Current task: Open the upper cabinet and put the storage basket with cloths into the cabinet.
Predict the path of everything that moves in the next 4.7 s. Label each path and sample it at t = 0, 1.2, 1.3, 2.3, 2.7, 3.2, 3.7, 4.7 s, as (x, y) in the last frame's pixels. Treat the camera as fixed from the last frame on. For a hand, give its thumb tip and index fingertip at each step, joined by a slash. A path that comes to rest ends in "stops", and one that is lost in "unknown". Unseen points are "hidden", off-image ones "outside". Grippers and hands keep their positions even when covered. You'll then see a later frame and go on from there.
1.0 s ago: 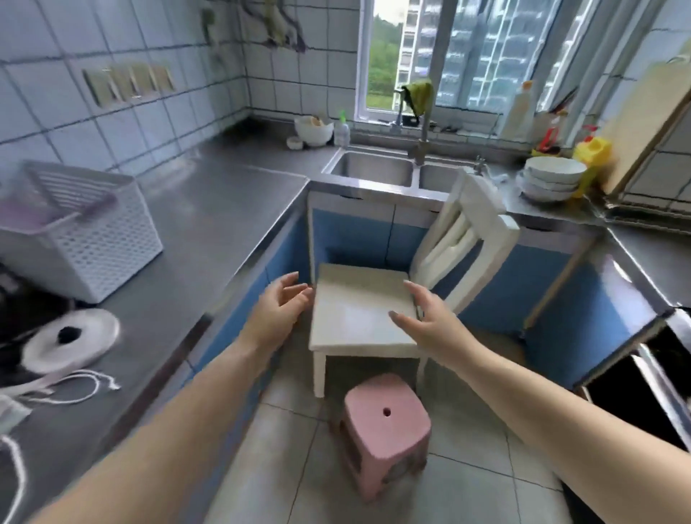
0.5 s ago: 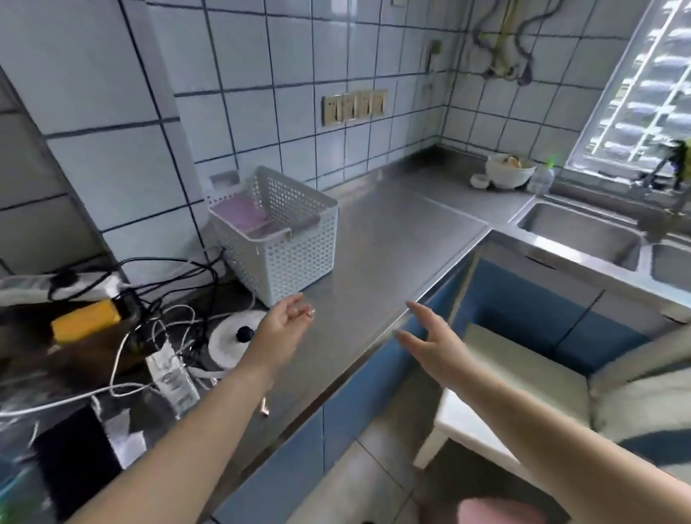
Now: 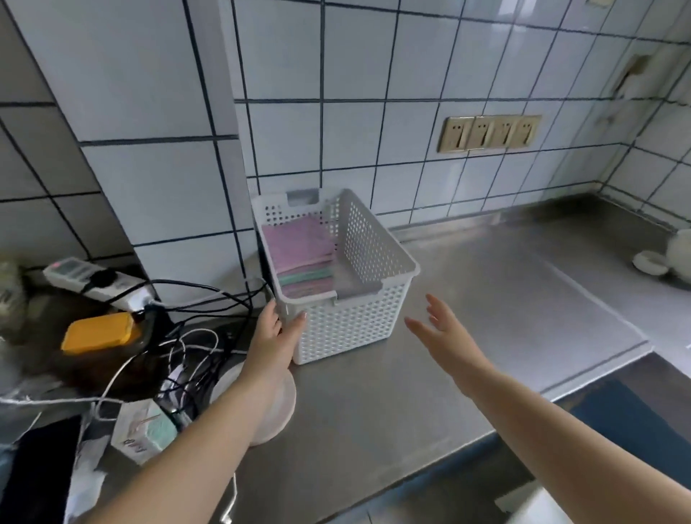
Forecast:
white perforated storage basket with cloths: (335, 272) (350, 278) (358, 282) outside hidden hidden hidden hidden
left hand: (308, 308)/(285, 293) (320, 300)/(306, 273) (321, 307)/(309, 276) outside unknown
right hand: (402, 317)/(425, 290) (420, 290)/(413, 268) (429, 300)/(423, 275) unknown

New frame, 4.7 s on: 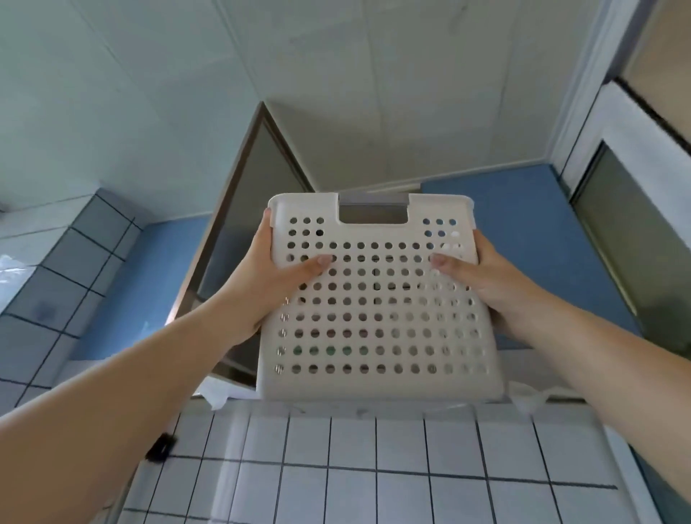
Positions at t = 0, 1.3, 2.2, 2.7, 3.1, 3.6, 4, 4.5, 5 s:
white perforated storage basket with cloths: (377, 297) (330, 351) (326, 372) (333, 371) (327, 374) (327, 374) (327, 374) (327, 374) hidden
blue upper cabinet door: (240, 221) (240, 221) (240, 221) (240, 221) (240, 221) (240, 221) (233, 303) (305, 297) (345, 308)
left hand: (331, 258)/(306, 215) (322, 314)/(296, 284) (353, 376)/(347, 345) (354, 375)/(349, 354) (337, 389)/(335, 368) (240, 411)/(189, 386) (248, 404)/(224, 372) (318, 413)/(307, 370) (379, 441)/(376, 389)
right hand: (430, 254)/(440, 223) (370, 309)/(386, 282) (358, 394)/(364, 354) (365, 406)/(362, 359) (364, 404)/(355, 360) (306, 428)/(292, 380) (277, 442)/(263, 387) (310, 478)/(297, 425) (393, 446)/(385, 391)

